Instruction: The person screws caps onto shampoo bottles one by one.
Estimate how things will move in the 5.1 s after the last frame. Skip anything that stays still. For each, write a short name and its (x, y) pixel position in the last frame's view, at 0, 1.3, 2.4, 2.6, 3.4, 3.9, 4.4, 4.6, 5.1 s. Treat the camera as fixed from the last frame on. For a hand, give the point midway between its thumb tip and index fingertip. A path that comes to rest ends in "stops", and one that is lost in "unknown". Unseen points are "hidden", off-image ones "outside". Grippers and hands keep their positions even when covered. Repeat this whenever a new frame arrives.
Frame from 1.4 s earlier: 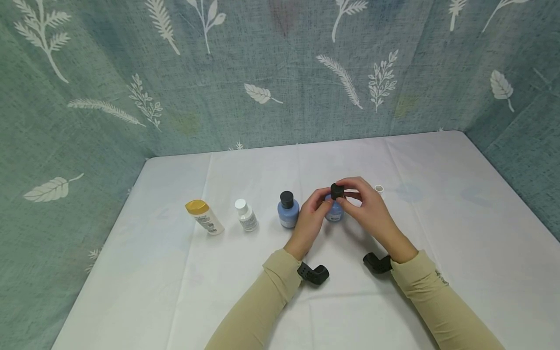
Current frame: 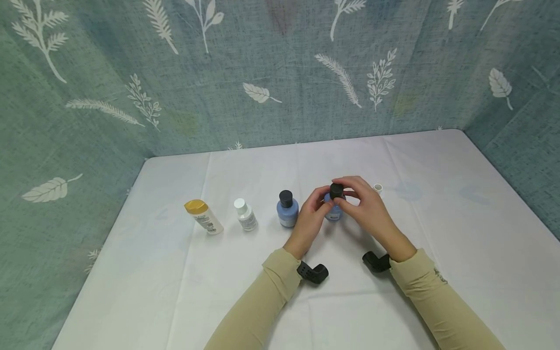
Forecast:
white bottle cap: hidden (389, 258) (389, 258) (389, 258) (389, 258) (378, 250) (391, 230) (394, 225) (399, 197)
left hand: (323, 194) (332, 181) (375, 189) (369, 190) (365, 191) stops
right hand: (323, 191) (361, 167) (380, 200) (372, 215) (363, 250) (363, 249) (374, 225) (378, 218) (387, 189)

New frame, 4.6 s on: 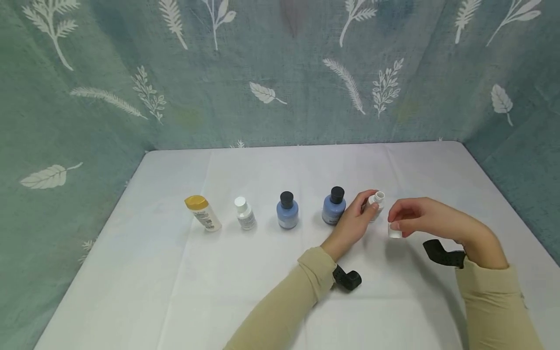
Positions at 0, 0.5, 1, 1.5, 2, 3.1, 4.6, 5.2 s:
white bottle cap: (395, 230) (401, 203) (393, 189) (384, 191) stops
right hand: (380, 222) (390, 195) (382, 184) (373, 188) (372, 191) (369, 192) (373, 191) (374, 190)

